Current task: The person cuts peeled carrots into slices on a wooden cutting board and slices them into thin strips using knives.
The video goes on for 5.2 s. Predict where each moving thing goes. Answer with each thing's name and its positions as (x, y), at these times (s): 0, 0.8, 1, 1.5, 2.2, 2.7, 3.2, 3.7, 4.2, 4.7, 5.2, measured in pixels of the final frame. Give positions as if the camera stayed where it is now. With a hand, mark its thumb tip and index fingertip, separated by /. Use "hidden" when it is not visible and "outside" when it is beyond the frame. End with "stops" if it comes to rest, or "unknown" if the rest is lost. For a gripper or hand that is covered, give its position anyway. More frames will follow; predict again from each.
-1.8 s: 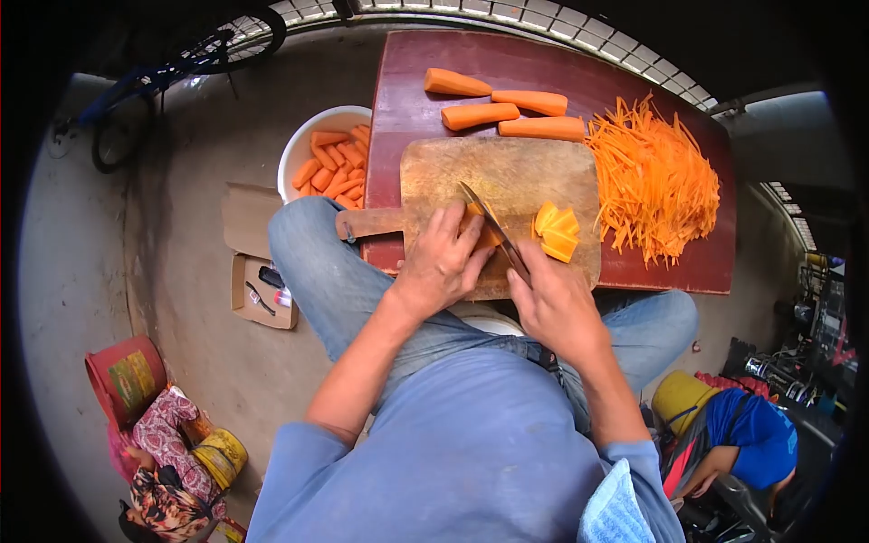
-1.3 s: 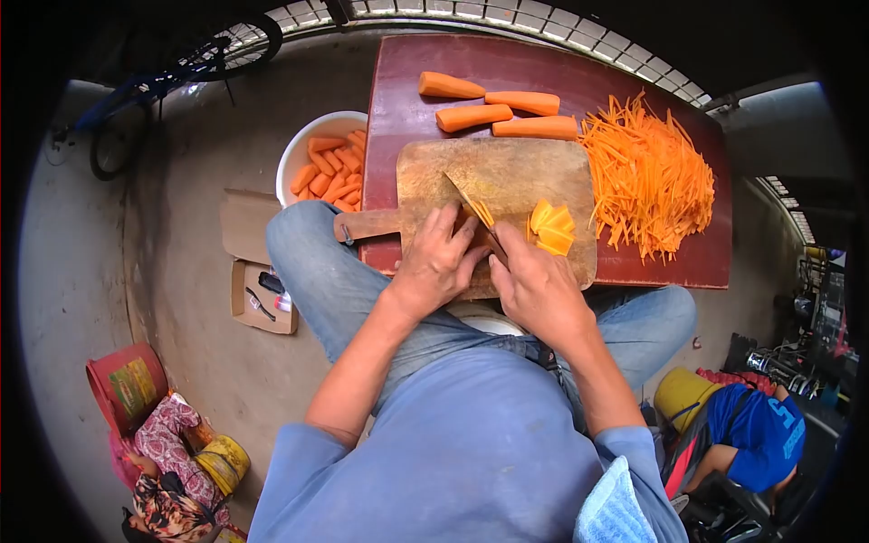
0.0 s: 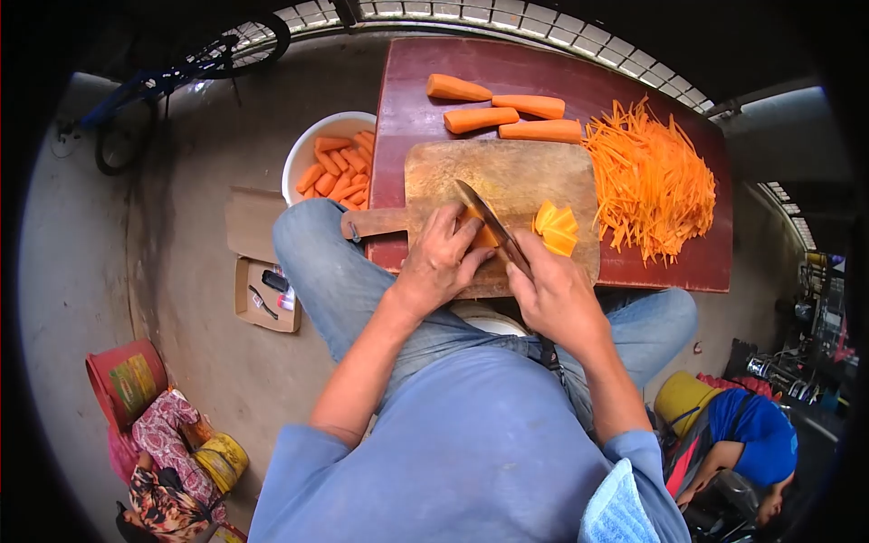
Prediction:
cleaver with wooden handle: (497, 229) (500, 242) (489, 229) (493, 235) (485, 227) (490, 241) (481, 230) (481, 229) (487, 243) (486, 245) (483, 237)
left hand: (480, 253)/(480, 219) (475, 254)/(476, 220) (476, 256)/(476, 227) (476, 253)/(476, 223) (475, 254)/(475, 227) (476, 254)/(472, 229) (475, 257)/(470, 231) (474, 253)/(472, 230) (469, 251)/(467, 233) (468, 249)/(468, 231) (453, 249)/(468, 232)

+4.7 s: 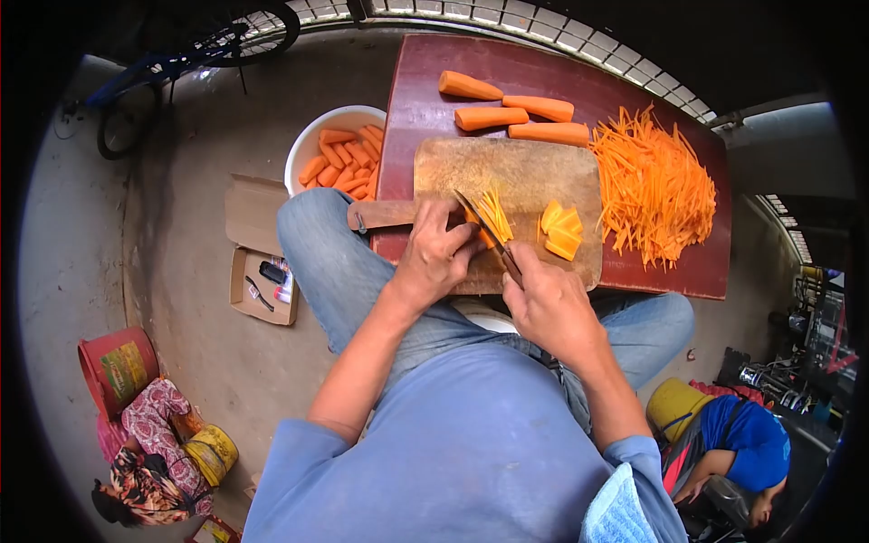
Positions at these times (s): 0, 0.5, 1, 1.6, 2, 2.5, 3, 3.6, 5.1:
cleaver with wooden handle: (494, 240) (491, 233) (488, 235) (490, 241) (489, 238) (493, 248) (500, 250) (499, 247) (532, 272)
left hand: (475, 244)/(475, 227) (459, 244)/(475, 228) (457, 244)/(471, 231) (456, 243)/(471, 231) (455, 243)/(468, 229) (458, 243)/(470, 232) (462, 245)/(475, 233) (463, 246)/(475, 233) (475, 246)/(489, 210)
right hand: (509, 279)/(514, 252) (504, 271)/(509, 248) (503, 273)/(508, 249) (505, 282)/(508, 258) (502, 277)/(507, 254) (508, 285)/(513, 263) (513, 283)/(520, 265) (513, 281)/(521, 266) (542, 272)/(541, 279)

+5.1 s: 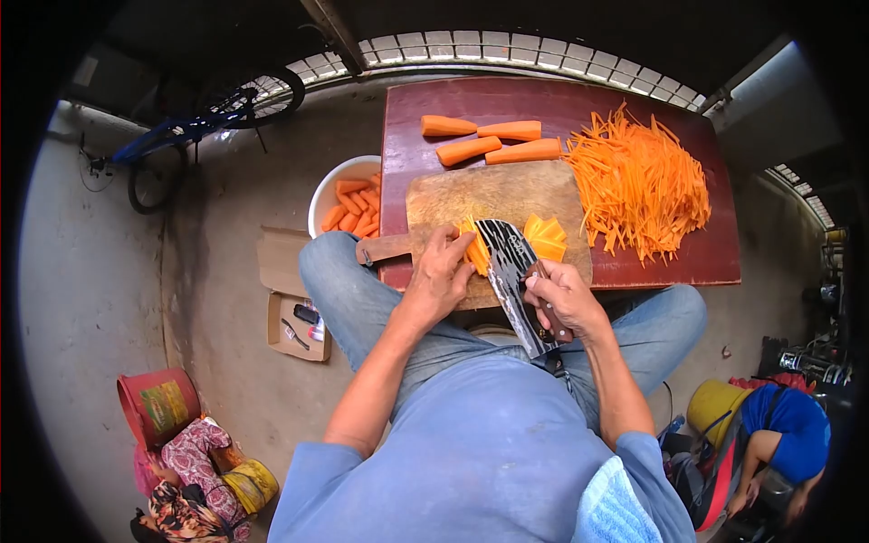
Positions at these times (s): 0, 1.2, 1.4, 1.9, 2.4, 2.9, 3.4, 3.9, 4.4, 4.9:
cleaver with wooden handle: (516, 281) (665, 237) (662, 245) (644, 269) (651, 264) (634, 249) (592, 287) (563, 287) (542, 250) (534, 272)
bunch of carrot slices and strips: (477, 248) (641, 202) hidden hidden hidden hidden hidden hidden hidden hidden
stack of carrot slices: (546, 239) (546, 239) (546, 239) (546, 239) (546, 239) (546, 239) (538, 249) (513, 249) (508, 249) (479, 246)
left hand: (465, 265)/(471, 232) (616, 207)/(648, 183) (609, 208)/(627, 180) (626, 226)/(625, 185) (640, 240)/(631, 215) (559, 233)/(567, 206) (543, 268)/(530, 236) (497, 272)/(509, 219) (500, 260)/(503, 225) (473, 256)/(461, 227)
right hand: (525, 279)/(527, 287) (672, 239)/(669, 247) (669, 250)/(665, 254) (647, 295)/(647, 276) (653, 283)/(652, 263) (636, 282)/(639, 267) (599, 319)/(603, 297) (561, 319)/(564, 291) (542, 278)/(543, 249) (545, 312)/(547, 277)

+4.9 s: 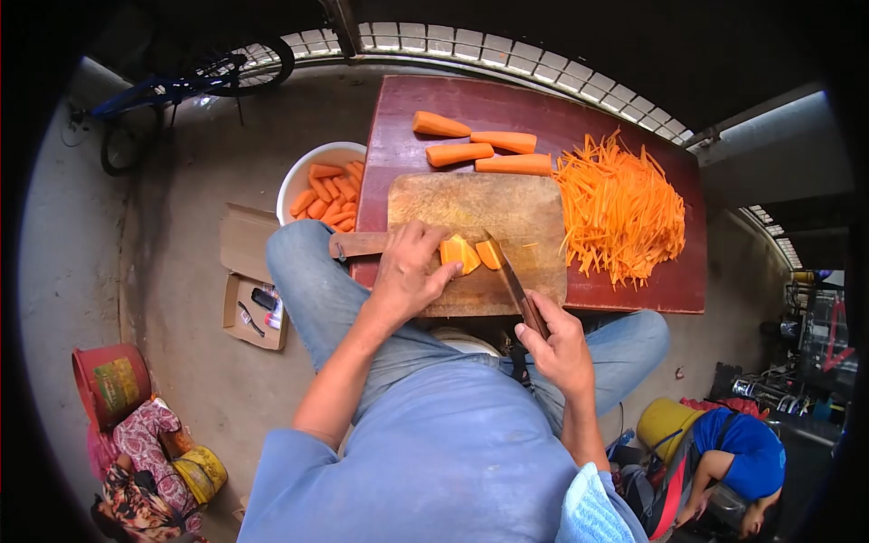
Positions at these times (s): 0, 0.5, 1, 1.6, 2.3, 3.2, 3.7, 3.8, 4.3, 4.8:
cleaver with wooden handle: (515, 288) (535, 288) (515, 298) (510, 304) (513, 300) (495, 277) (482, 268) (476, 257) (487, 268) (486, 277)
small stack of carrot slices: (489, 254) (529, 230) stops
left hand: (453, 264)/(445, 234) (462, 274)/(458, 237) (461, 279)/(463, 234) (459, 280)/(466, 244) (464, 278)/(469, 248) (464, 278)/(465, 249) stops
right hand: (522, 328)/(526, 294) (542, 324)/(547, 300) (521, 338)/(525, 305) (517, 348)/(522, 313) (520, 340)/(524, 312) (504, 316)/(507, 288) (492, 305)/(495, 277) (487, 298)/(489, 270) (495, 305)/(498, 280) (497, 312)/(499, 287)

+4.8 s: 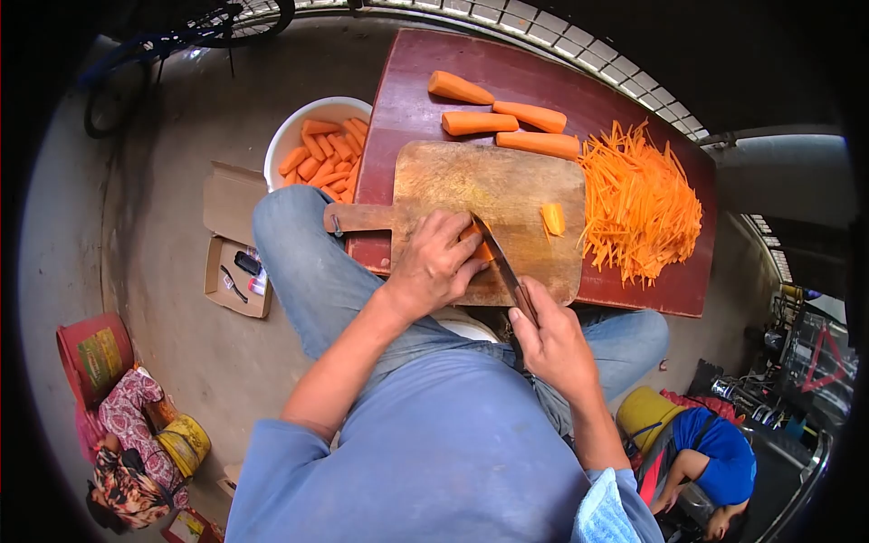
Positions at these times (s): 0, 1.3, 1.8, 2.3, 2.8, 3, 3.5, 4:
cleaver with wooden handle: (505, 270) (485, 235) (491, 249) (490, 260) (482, 242) (489, 261) (482, 247) (486, 253)
left hand: (475, 265)/(479, 237) (463, 259)/(479, 237) (461, 258)/(477, 238) (460, 257)/(475, 240) (451, 258)/(472, 242) stops
right hand: (515, 311)/(518, 282) (496, 278)/(499, 250) (500, 292)/(503, 264) (499, 304)/(504, 275) (492, 286)/(497, 255) (496, 302)/(501, 273) (493, 288)/(496, 257) (498, 297)/(500, 270)

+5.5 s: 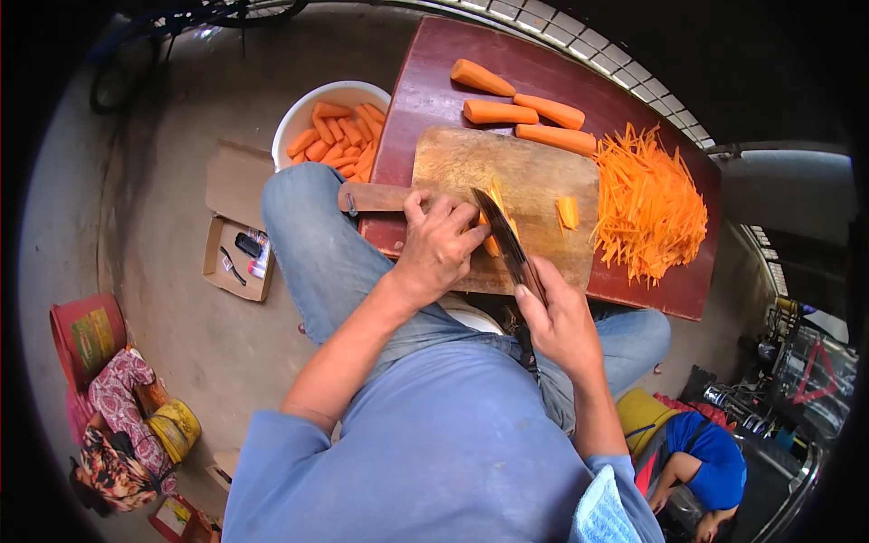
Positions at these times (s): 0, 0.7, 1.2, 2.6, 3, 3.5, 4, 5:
cleaver with wooden handle: (508, 246) (507, 244) (500, 241) (494, 230) (494, 233) (498, 244) (496, 237) (603, 256)
left hand: (463, 242)/(486, 228) (466, 240)/(484, 228) (468, 241)/(482, 230) (470, 243)/(478, 234) (470, 242)/(478, 233) (470, 241)/(477, 234) (470, 234)/(477, 226) (483, 227)/(487, 213)
right hand: (518, 289)/(521, 263) (516, 289)/(520, 262) (511, 284)/(513, 258) (507, 273)/(510, 248) (506, 274)/(510, 249) (507, 285)/(512, 262) (510, 276)/(514, 255) (609, 267)/(603, 265)

